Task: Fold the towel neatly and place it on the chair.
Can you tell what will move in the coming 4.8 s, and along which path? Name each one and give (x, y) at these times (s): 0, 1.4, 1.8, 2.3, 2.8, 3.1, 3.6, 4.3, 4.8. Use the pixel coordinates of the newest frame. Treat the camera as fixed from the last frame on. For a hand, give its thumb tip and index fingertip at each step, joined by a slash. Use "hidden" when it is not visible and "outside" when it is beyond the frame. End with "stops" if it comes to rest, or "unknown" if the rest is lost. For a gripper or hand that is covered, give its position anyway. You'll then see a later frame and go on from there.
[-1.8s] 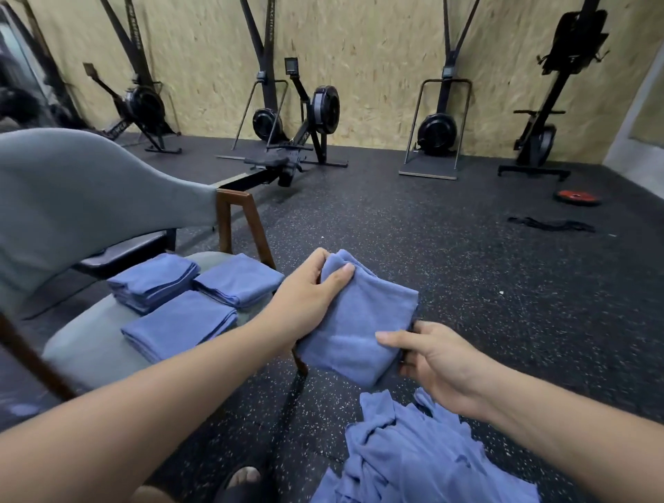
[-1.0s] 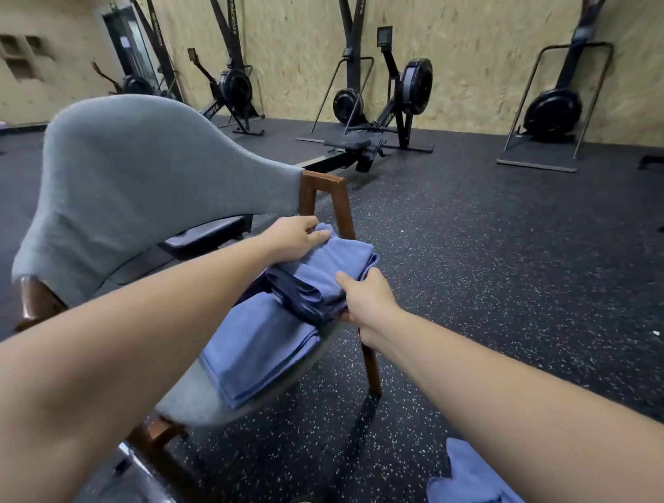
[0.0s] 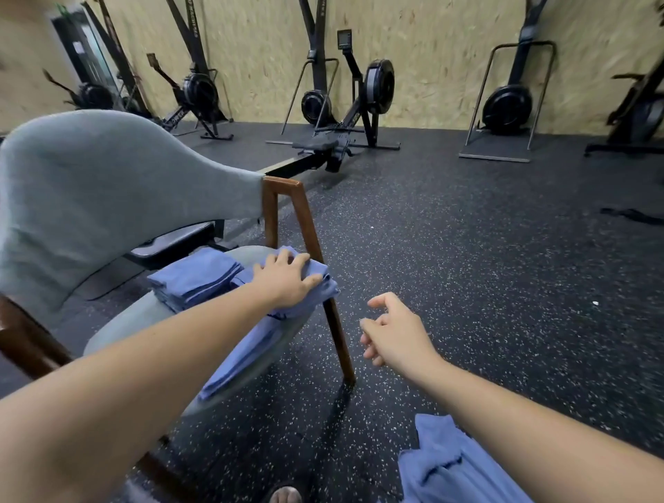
blue towel: (305, 276) (281, 280) stops
blue towel: hidden outside outside outside outside outside outside (606, 491) (619, 492)
left hand: (320, 273)/(307, 258) outside outside (651, 427)/(638, 379) (601, 342)/(579, 317) (626, 372)/(609, 328) outside (545, 310)/(538, 315) (497, 285)/(492, 289)
right hand: (370, 322)/(369, 304) outside (573, 500)/outside outside outside (655, 501)/outside outside outside outside

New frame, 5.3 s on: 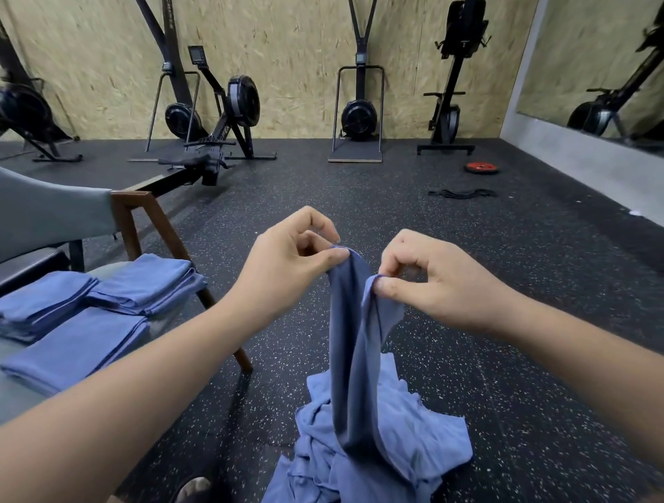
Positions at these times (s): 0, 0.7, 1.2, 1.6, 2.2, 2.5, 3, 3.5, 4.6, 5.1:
blue towel: (360, 353) (380, 337) (370, 323) (393, 330) (389, 341) (397, 343) (395, 337) (410, 347) (386, 340) (395, 324)
left hand: (343, 253)/(332, 246) (377, 266)/(366, 257) (332, 244)/(333, 245) (333, 238)/(336, 237) (366, 266)/(366, 259) (390, 279)/(373, 266) (377, 278)/(375, 276) (402, 281)/(383, 304) (370, 297)/(375, 296) (375, 321)/(369, 329)
right hand: (380, 286)/(389, 288) (383, 250)/(396, 265) (399, 268)/(422, 276) (427, 233)/(457, 235) (385, 266)/(394, 267) (402, 248)/(407, 252) (390, 258)/(399, 271) (397, 242)/(402, 256) (382, 302)/(388, 298) (402, 266)/(410, 278)

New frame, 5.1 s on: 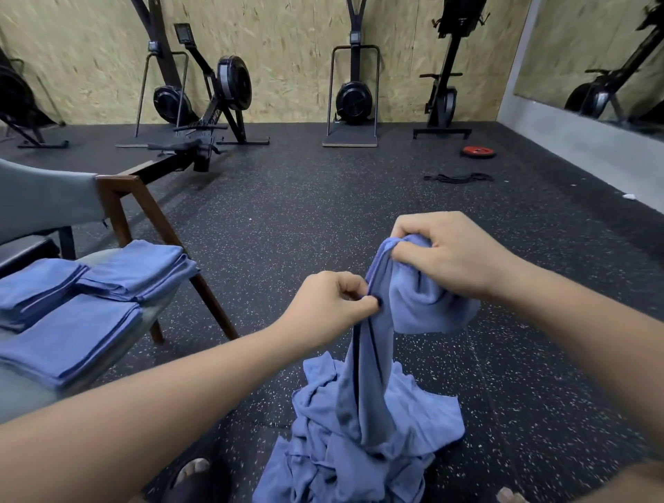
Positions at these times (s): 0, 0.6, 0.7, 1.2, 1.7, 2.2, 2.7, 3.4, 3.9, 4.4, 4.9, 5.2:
blue towel: (389, 306) (386, 281) (385, 281) (385, 351) (396, 321) (401, 289) (400, 277) (387, 275) (387, 277) (382, 292) (332, 387) (322, 358)
left hand: (369, 304)/(362, 312) (317, 293)/(324, 295) (312, 288)/(323, 290) (353, 293)/(372, 289) (353, 316)/(352, 317) (331, 312)/(327, 312) (305, 303)/(298, 308) (281, 285)/(269, 287) (269, 273)/(266, 277) (267, 263)/(269, 260) (285, 292)/(291, 276) (317, 293)/(324, 273)
right hand: (396, 247)/(404, 260) (443, 231)/(443, 243) (446, 235)/(444, 246) (361, 317)/(363, 291) (396, 276)/(399, 279) (428, 238)/(429, 240) (442, 223)/(446, 227) (449, 236)/(449, 241) (447, 246)/(448, 251) (429, 267)/(436, 262) (364, 316)/(365, 311) (340, 307)/(333, 284)

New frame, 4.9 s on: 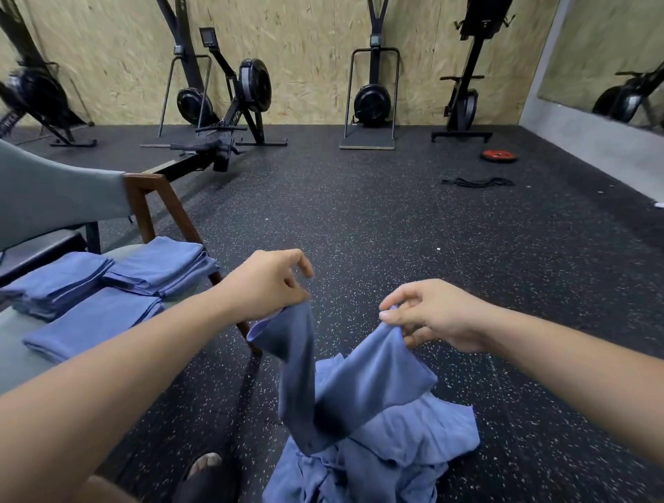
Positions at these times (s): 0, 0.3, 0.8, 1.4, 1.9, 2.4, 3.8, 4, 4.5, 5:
blue towel: (348, 389) (339, 360) (348, 346) (374, 327) (367, 324) (382, 335) (330, 360) (341, 361) (384, 312) (384, 266)
left hand: (303, 293)/(310, 277) (336, 295)/(343, 275) (354, 286)/(364, 266) (334, 279)/(341, 272) (327, 268)/(346, 273) (384, 286)/(347, 290) (365, 296)/(362, 267) (379, 294)/(357, 259) (363, 348)/(352, 333) (300, 280)/(288, 281)
right hand: (382, 320)/(383, 314) (358, 310)/(351, 286) (370, 301)/(358, 278) (381, 266)/(391, 273) (383, 256)/(391, 266) (374, 262)/(379, 270) (350, 317)/(359, 301) (355, 300)/(365, 304) (392, 243)/(399, 250) (461, 198)/(461, 209)

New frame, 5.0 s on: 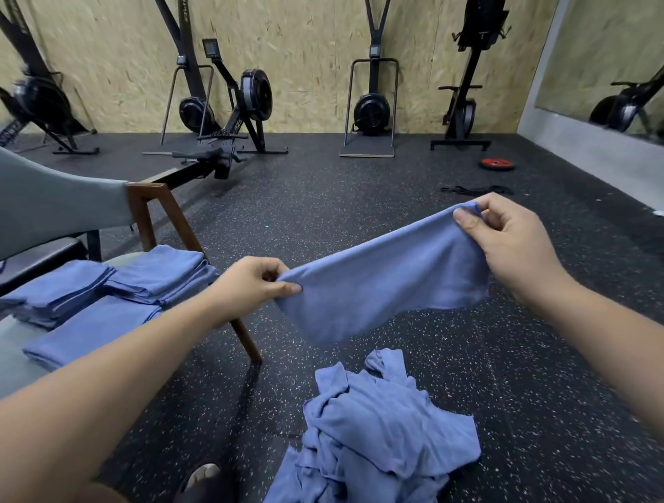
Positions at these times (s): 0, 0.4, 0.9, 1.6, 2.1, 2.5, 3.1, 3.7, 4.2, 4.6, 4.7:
blue towel: (384, 275) (369, 257) (372, 266) (372, 315) (353, 309) (351, 306) (374, 326) (339, 310) (337, 331) (316, 323) (315, 328)
left hand: (300, 289)/(288, 290) (271, 222)/(270, 236) (274, 222)/(266, 236) (363, 256)/(353, 270) (375, 282)/(349, 262) (347, 275)/(352, 260) (363, 313)/(359, 286) (317, 291)/(317, 274) (332, 300)/(333, 285) (313, 297)/(311, 281) (312, 297)/(309, 281)
right hand: (459, 208)/(459, 219) (463, 211)/(465, 225) (461, 218)/(467, 232) (373, 263)/(383, 274) (382, 265)/(361, 266) (372, 313)/(374, 256) (372, 307)/(365, 258) (379, 307)/(378, 300) (357, 303)/(357, 285) (355, 313)/(366, 284) (342, 321)/(350, 283)

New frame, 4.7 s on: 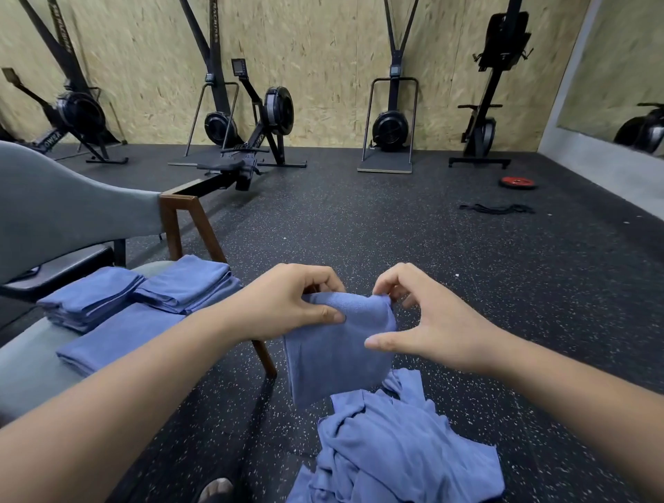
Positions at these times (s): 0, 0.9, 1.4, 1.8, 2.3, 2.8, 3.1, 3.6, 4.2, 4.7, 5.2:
blue towel: (338, 346) (281, 342) (222, 355) (160, 340) (148, 332) (117, 324) stops
blue towel: hidden hidden hidden hidden hidden hidden hidden (378, 454) (383, 452) (390, 405) (410, 347)
left hand: (341, 317)/(339, 301) (264, 319)/(261, 305) (191, 332)/(191, 318) (123, 302)/(110, 311) (110, 313)/(94, 314) (185, 306)/(188, 306) (292, 356)/(294, 351) (359, 461)/(363, 448) (364, 423)/(363, 416) (369, 350)/(365, 338) (320, 278)/(322, 279)
right hand: (373, 344)/(381, 305) (324, 294)/(336, 297) (213, 310)/(212, 299) (163, 339)/(169, 330) (149, 314)/(170, 302) (236, 312)/(242, 301) (325, 347)/(328, 339) (374, 461)/(378, 449) (397, 434)/(398, 433) (403, 339)/(408, 336) (466, 271)/(471, 284)

